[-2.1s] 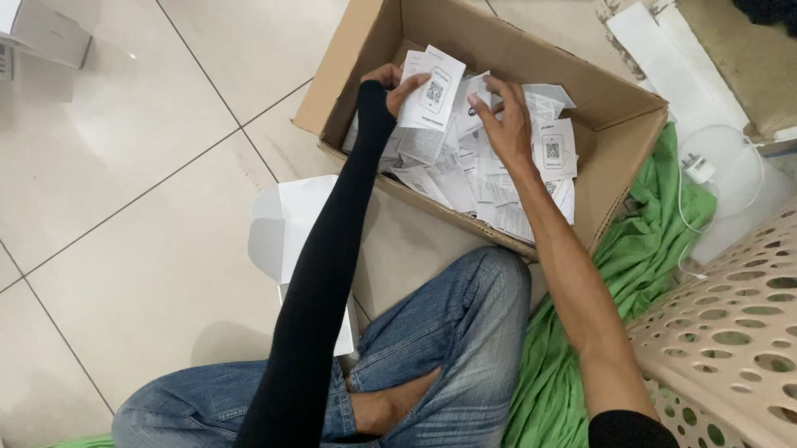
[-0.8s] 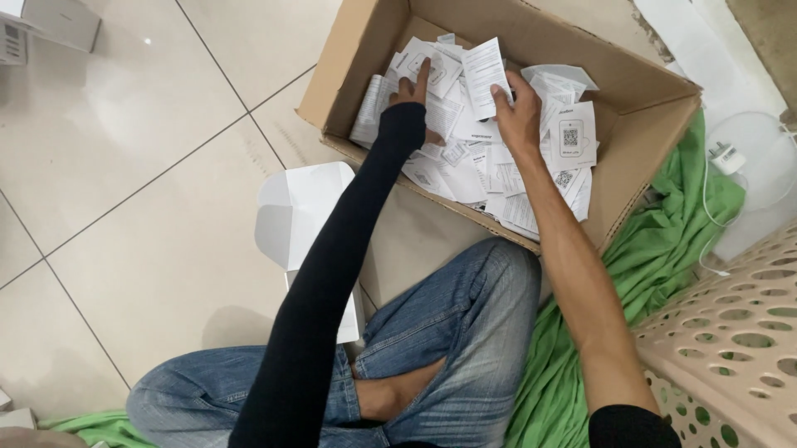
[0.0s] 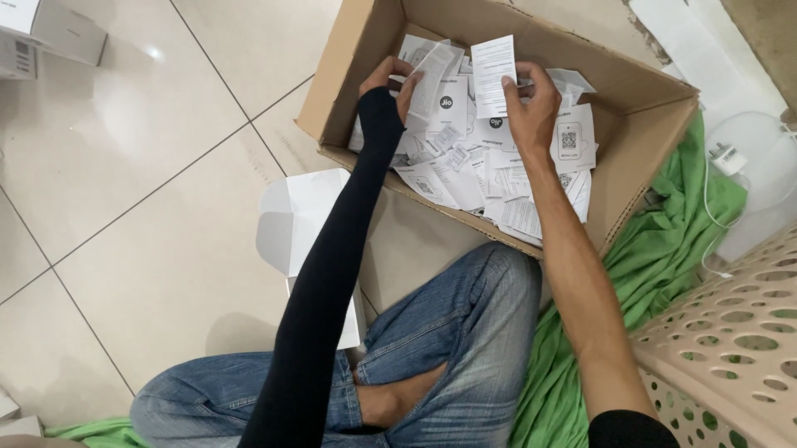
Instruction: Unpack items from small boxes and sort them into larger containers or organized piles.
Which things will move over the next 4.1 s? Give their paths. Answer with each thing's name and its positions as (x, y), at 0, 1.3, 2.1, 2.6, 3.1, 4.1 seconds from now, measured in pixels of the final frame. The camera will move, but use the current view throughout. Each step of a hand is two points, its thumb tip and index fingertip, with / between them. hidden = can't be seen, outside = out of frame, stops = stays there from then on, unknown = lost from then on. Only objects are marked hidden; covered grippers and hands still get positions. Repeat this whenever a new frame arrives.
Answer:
white instruction leaflets: (494, 77) (368, 252) (355, 295) (355, 295) (355, 295) hidden
slotted white cardboard insert: hidden outside outside (204, 447) (366, 338) (325, 273)
left hand: (418, 74)/(410, 73) (351, 253)/(343, 235) outside/(166, 444) outside (293, 417)/(286, 399) outside
right hand: (507, 79)/(510, 69) (384, 253)/(380, 219) (239, 427)/(213, 412) outside (315, 413)/(297, 395) outside

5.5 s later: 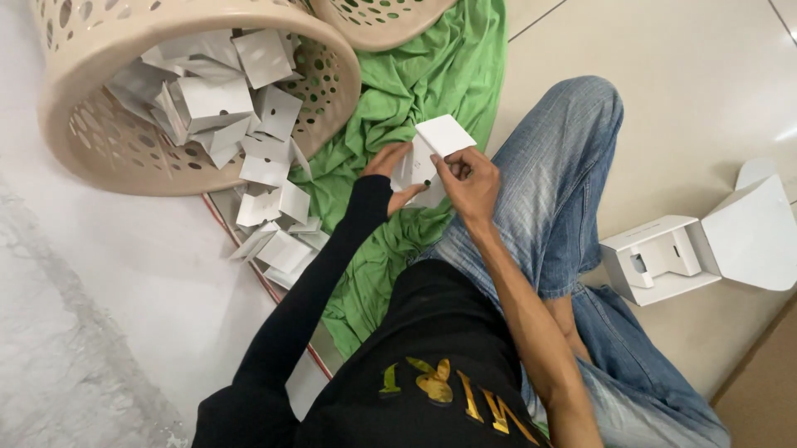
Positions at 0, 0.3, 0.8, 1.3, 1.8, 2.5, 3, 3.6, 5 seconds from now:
white product box: (666, 259) (666, 259) (666, 259) (666, 259) (666, 259) (749, 313) (701, 293) outside hidden
white cardboard insert with round holes: (436, 156) (435, 156) (467, 180) (716, 306) (704, 293) hidden hidden hidden hidden
white cardboard insert with round holes: hidden hidden (444, 126) (491, 156) stops
left hand: (422, 188)/(407, 142) (428, 185)/(413, 135) (446, 203)/(475, 165) (676, 280)/(732, 251) (690, 287)/(748, 228) (715, 298)/(777, 262) (636, 223)/(703, 263) (751, 277)/outside (782, 178)/outside
right hand: (436, 158)/(448, 166) (447, 153)/(454, 156) (476, 223)/(503, 153) (704, 349)/(767, 323) (698, 320)/(768, 325) (780, 331)/outside (687, 341)/(747, 306) (740, 293)/outside outside

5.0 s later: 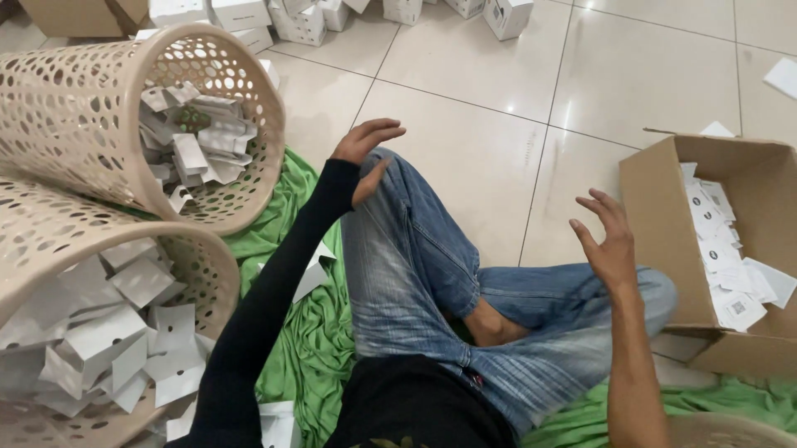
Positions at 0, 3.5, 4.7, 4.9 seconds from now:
white product box: hidden (423, 87) (431, 31) (430, 27)
white product box: hidden hidden (324, 105) (314, 77)
left hand: (383, 161)/(399, 130) (271, 70)/(273, 74) (339, 76)/(325, 83) (327, 59)/(322, 64)
right hand: (572, 224)/(579, 201) (439, 163)/(436, 158) (441, 8)/(449, 3) (458, 6)/outside

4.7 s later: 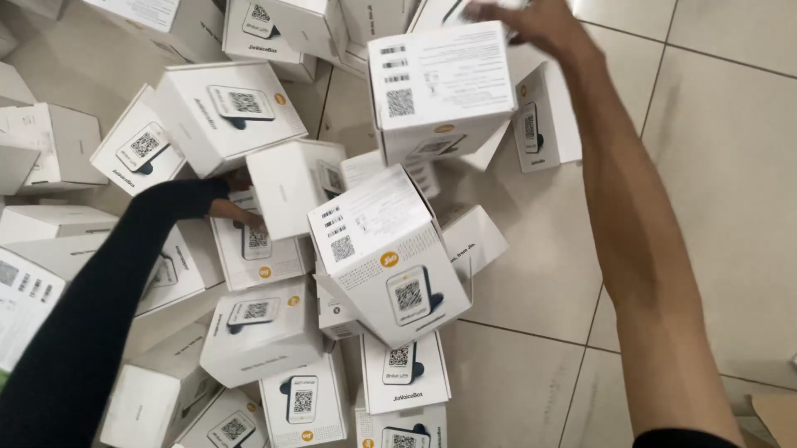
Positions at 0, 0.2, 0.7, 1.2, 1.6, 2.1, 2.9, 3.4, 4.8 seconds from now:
white product box: (548, 118) (548, 118) (595, 299) outside (542, 430) (542, 433) (498, 400) stops
white product box: (442, 90) (438, 111) (438, 111) (438, 111) (438, 111) (438, 111) (438, 111) hidden hidden
white product box: (258, 239) (222, 207) (260, 256) (260, 256) (260, 256) (260, 256) hidden hidden hidden
left hand: (263, 231)/(249, 195) (230, 219)/(232, 170) (345, 239)/(333, 190) outside/(519, 445) outside/(513, 430) outside outside outside outside
right hand: (466, 33)/outside (509, 39)/outside (585, 370)/(647, 325) outside outside outside outside outside outside

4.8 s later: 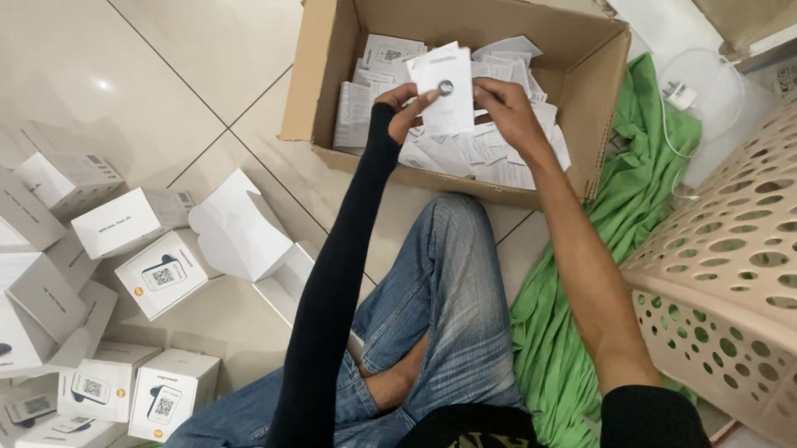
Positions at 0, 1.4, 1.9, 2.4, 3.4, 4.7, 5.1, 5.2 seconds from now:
white instruction leaflets: (443, 90) (291, 300) (291, 300) (291, 300) (291, 300) hidden hidden hidden
slotted white cardboard insert: hidden hidden hidden outside outside (242, 350) (228, 384) outside
left hand: (427, 95)/(427, 101) outside outside outside outside (279, 305)/(273, 298) (271, 336)/(261, 326) (236, 447)/(211, 447)
right hand: (474, 98)/(467, 87) outside outside outside outside (294, 291)/(278, 290) (261, 328)/(256, 325) (226, 411)/(219, 415)

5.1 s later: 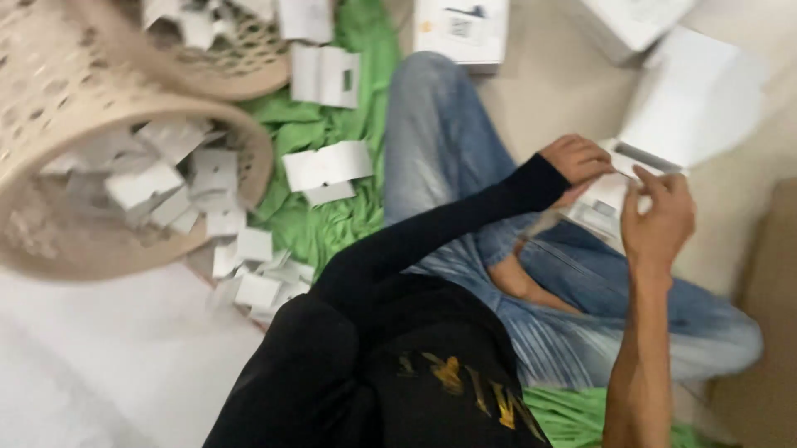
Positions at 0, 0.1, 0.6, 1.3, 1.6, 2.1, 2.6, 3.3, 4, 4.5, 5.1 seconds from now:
white cardboard insert with round holes: (326, 169) (326, 169) (319, 165) (653, 185) (640, 185) (643, 183) (632, 179) (633, 168) (654, 180) (632, 205) hidden
white product box: (623, 193) (623, 193) (623, 193) (623, 193) (623, 193) (625, 190) (619, 183) (623, 173) (664, 182) (657, 189) (652, 182)
slotted white cardboard insert: (619, 189) (589, 190) (589, 190) hidden hidden hidden hidden hidden hidden hidden hidden
left hand: (582, 176)/(601, 167) (472, 164)/(486, 144) (305, 191)/(287, 132) (614, 193)/(654, 143) (604, 189)/(644, 137) (609, 186)/(644, 137) (611, 180)/(647, 130) (605, 181)/(635, 111) (643, 164)/(704, 108) (620, 177)/(683, 135) (638, 186)/(670, 129)
right hand: (624, 183)/(627, 175) (540, 164)/(534, 155) (364, 177)/(350, 126) (679, 223)/(721, 172) (664, 223)/(708, 172) (661, 213)/(705, 166) (653, 210)/(688, 169) (625, 195)/(694, 150) (714, 188)/(762, 164) (695, 217)/(735, 189) (685, 186)/(725, 168)

